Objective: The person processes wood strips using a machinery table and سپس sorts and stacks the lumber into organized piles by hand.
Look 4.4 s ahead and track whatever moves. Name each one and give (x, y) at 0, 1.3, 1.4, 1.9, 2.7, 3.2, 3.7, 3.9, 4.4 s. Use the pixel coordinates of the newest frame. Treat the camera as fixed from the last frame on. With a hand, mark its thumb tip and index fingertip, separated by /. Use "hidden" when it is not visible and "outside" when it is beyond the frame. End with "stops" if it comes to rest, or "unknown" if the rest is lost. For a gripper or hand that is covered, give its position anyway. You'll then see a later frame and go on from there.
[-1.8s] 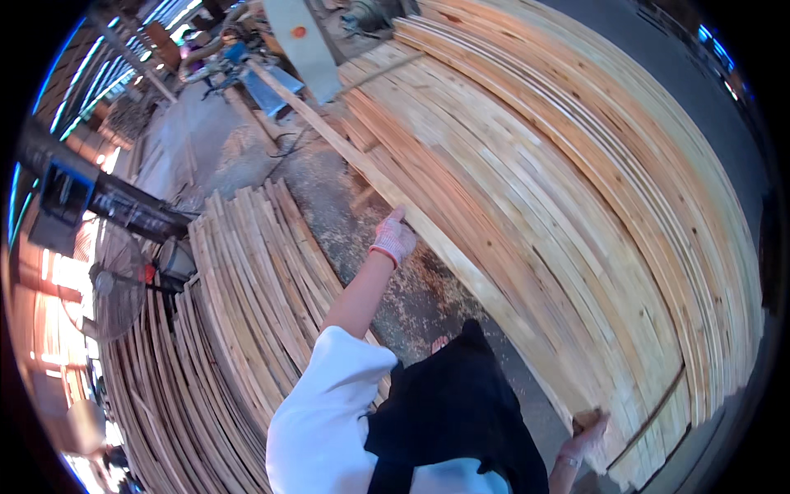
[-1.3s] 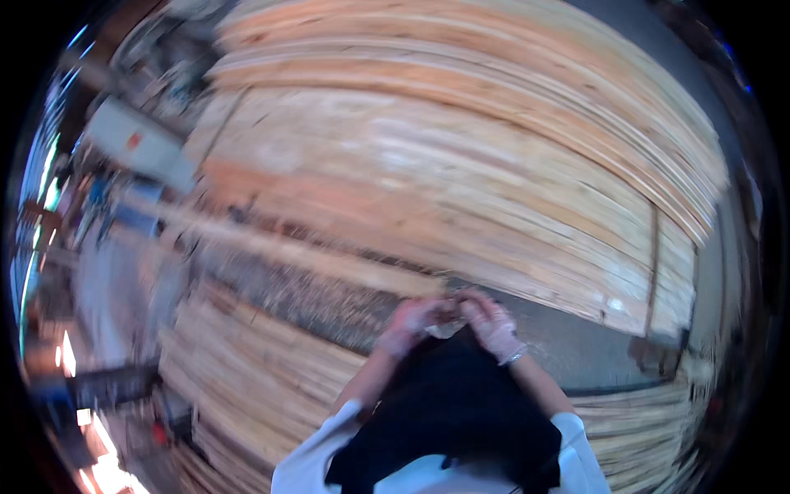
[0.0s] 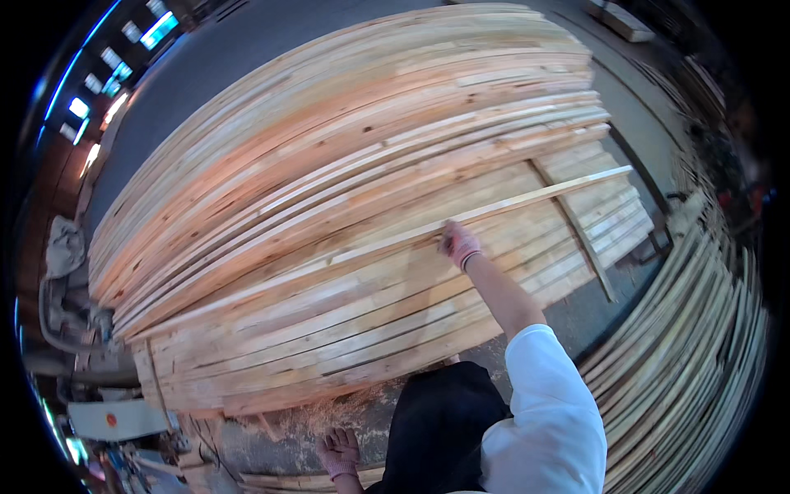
long pale wood strip: (401, 240) outside outside outside outside outside (155, 478) (155, 478) hidden
long pale wood strip: hidden hidden hidden hidden hidden hidden (293, 200) (299, 219) (301, 296)
left hand: (316, 439)/(326, 436) (351, 438)/(357, 433) (353, 448)/(357, 442) (367, 451)/(372, 443) (360, 478)/(370, 461) (297, 490)/(302, 481) (313, 456)/(322, 450) (313, 450)/(324, 445) (323, 455)/(337, 455)
right hand: (443, 222)/(444, 230) (567, 406)/(571, 387) (566, 398)/(569, 376) (498, 418)/(486, 395) (350, 484)/(359, 464) (354, 352)/(361, 329) (323, 205)/(340, 193) (335, 225)/(345, 207) (378, 270)/(384, 244)

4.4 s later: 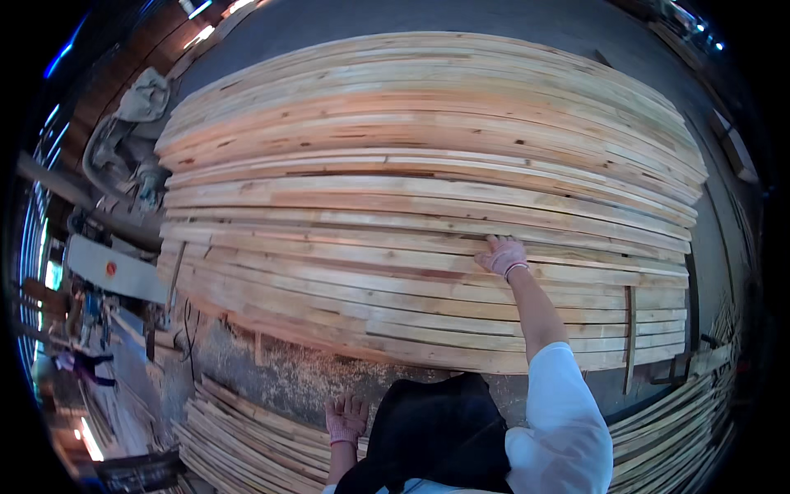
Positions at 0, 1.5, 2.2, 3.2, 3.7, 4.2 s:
long pale wood strip: (420, 246) (295, 460) (275, 463) (207, 397) (154, 368) (154, 368)
long pale wood strip: hidden hidden hidden (450, 283) (378, 312) (284, 368)
left hand: (325, 398)/(341, 404) (323, 418)/(339, 417) (350, 430)/(359, 422) (290, 411)/(301, 421) (327, 363)/(339, 359) (362, 390)/(371, 386)
right hand: (475, 261)/(489, 243) (560, 430)/(570, 417) (591, 417)/(602, 404) (457, 330)/(468, 310) (530, 336)/(533, 333) (535, 459)/(547, 438)

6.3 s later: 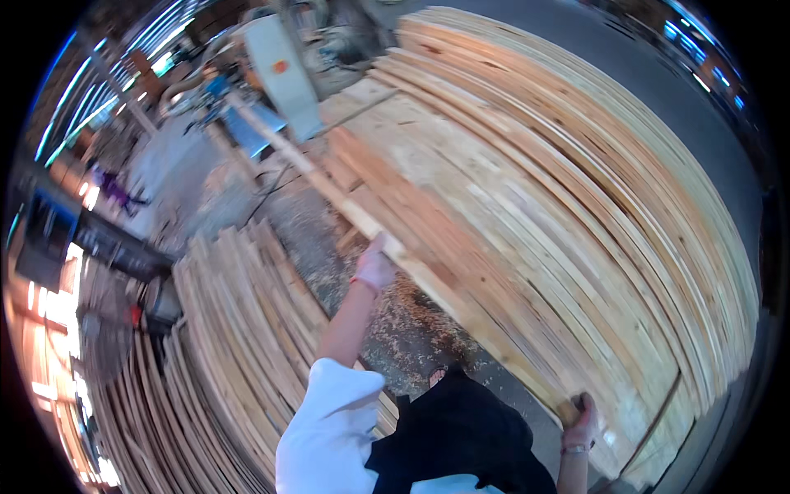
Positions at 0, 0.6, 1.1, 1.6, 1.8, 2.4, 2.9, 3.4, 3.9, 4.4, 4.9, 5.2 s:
long pale wood strip: (395, 251) (321, 202) (252, 116) (252, 116) (252, 116) (252, 116) hidden hidden hidden hidden hidden hidden
long pale wood strip: hidden hidden (628, 227) (566, 208) (510, 221) (394, 254) (414, 280) (371, 240) (384, 228) (348, 82) stops
long pale wood strip: hidden hidden hidden hidden hidden hidden hidden hidden hidden hidden (572, 158) (563, 195)
left hand: (387, 239)/(395, 238) (427, 285)/(426, 296) (451, 289)/(453, 294) (504, 289)/(514, 296) (501, 303)/(509, 309) (462, 323)/(467, 321) (518, 386)/(522, 383) (384, 252)/(391, 252) (490, 357)/(499, 354) (409, 263)/(424, 262) (442, 312)/(450, 315) (459, 303)/(476, 298)
right hand: (584, 395)/(580, 396) (532, 314)/(534, 313) (627, 282)/(629, 279) (574, 383)/(575, 375) (554, 432)/(551, 426) (558, 463)/(569, 450) (541, 408)/(556, 382) (568, 419)/(571, 419) (466, 331)/(478, 310) (597, 293)/(612, 281) (624, 260)/(641, 244) (604, 299)/(616, 286)

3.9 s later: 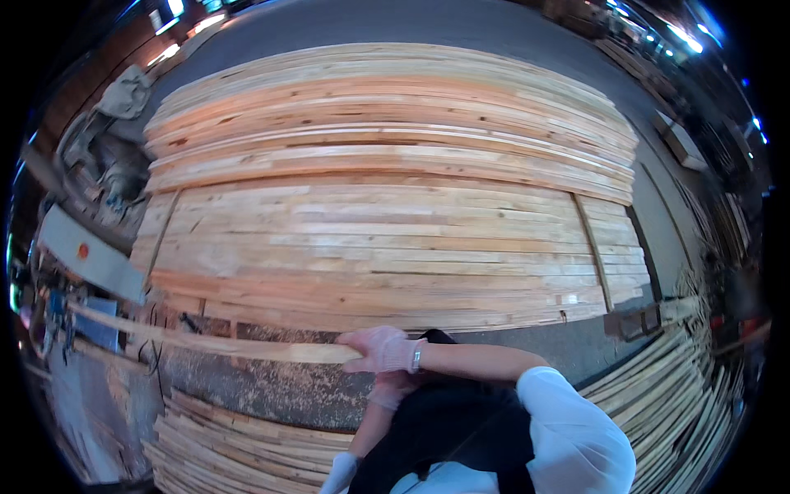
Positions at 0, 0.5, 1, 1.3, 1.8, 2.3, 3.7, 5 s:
long pale wood strip: (222, 346) (116, 252) (116, 252) (116, 252) (116, 252) hidden hidden hidden
long pale wood strip: hidden hidden (342, 137) (351, 175) (297, 266) (253, 344) (256, 379) (104, 302)
long pale wood strip: hidden hidden hidden hidden (345, 228) (345, 228) (345, 228) (424, 228)
left hand: (401, 357)/(407, 346) (275, 343)/(285, 333) (334, 356)/(341, 353) (342, 336)/(351, 321) (374, 301)/(386, 298) (373, 345)/(375, 341) (325, 358)/(331, 353) (322, 331)/(329, 329)
right hand: (354, 362)/(352, 336) (449, 228)/(455, 206) (454, 181)/(459, 156) (461, 225)/(463, 206) (477, 341)/(470, 336) (555, 380)/(554, 365) (599, 312)/(593, 314) (533, 265)/(532, 258)

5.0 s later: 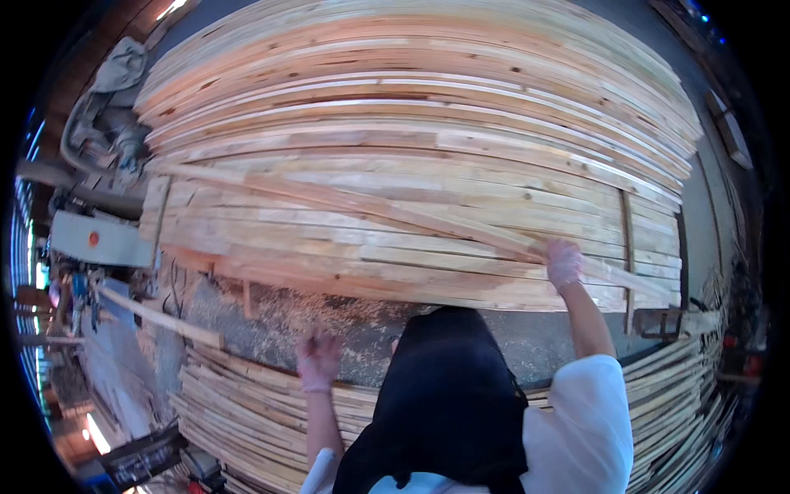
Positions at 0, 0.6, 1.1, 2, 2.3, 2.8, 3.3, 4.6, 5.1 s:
long pale wood strip: (420, 216) (276, 308) (267, 347) (462, 388) (376, 402) (308, 397) (239, 380) (128, 316) (128, 316)
long pale wood strip: hidden hidden hidden hidden hidden hidden hidden (465, 140) (344, 254)
left hand: (304, 334)/(311, 332) (378, 332)/(383, 326) (373, 354)/(373, 349) (433, 367)/(437, 364) (400, 381)/(414, 368) (396, 389)/(405, 377) (286, 354)/(296, 346) (332, 352)/(345, 350) (374, 314)/(387, 309)
right hand: (554, 258)/(554, 249) (520, 423)/(528, 402) (539, 403)/(545, 382) (506, 367)/(507, 340) (649, 329)/(658, 320) (614, 346)/(612, 335) (459, 357)/(457, 349) (526, 166)/(525, 164) (525, 296)/(526, 288)

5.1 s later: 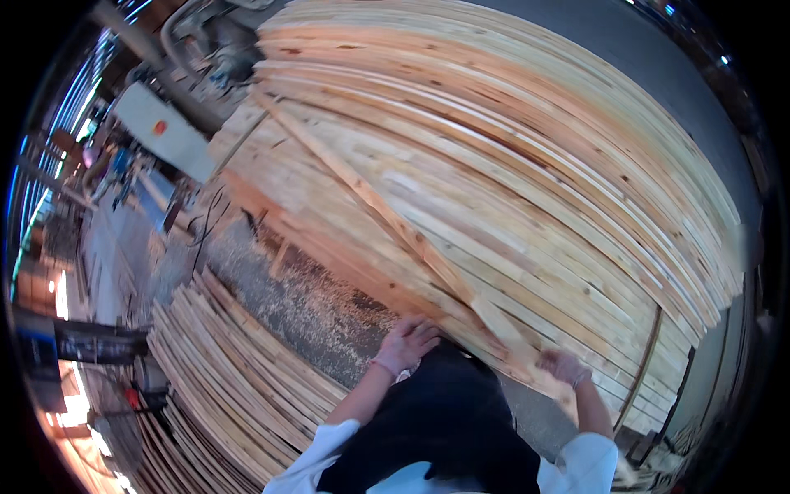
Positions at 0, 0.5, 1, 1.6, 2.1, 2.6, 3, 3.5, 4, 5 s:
long pale wood strip: (426, 251) (302, 283) (273, 373) (230, 395) (188, 338) (206, 293) (190, 195) (190, 195) (190, 195) hidden
long pale wood strip: hidden hidden hidden hidden hidden hidden (511, 185) (464, 190) (353, 245) (285, 317)
left hand: (410, 318)/(423, 319) (407, 340)/(413, 340) (370, 354)/(379, 349) (343, 349)/(355, 345) (305, 328)/(323, 328) (292, 325)/(302, 322) (316, 334)/(334, 331) (360, 324)/(374, 325) (423, 330)/(428, 329) (440, 393)/(446, 391)
right hand: (541, 362)/(543, 356) (504, 484)/(519, 469) (538, 441)/(550, 429) (534, 453)/(538, 445) (401, 391)/(420, 380) (421, 343)/(430, 324) (589, 241)/(591, 239) (574, 272)/(577, 270) (508, 446)/(519, 431) (476, 425)/(490, 395)

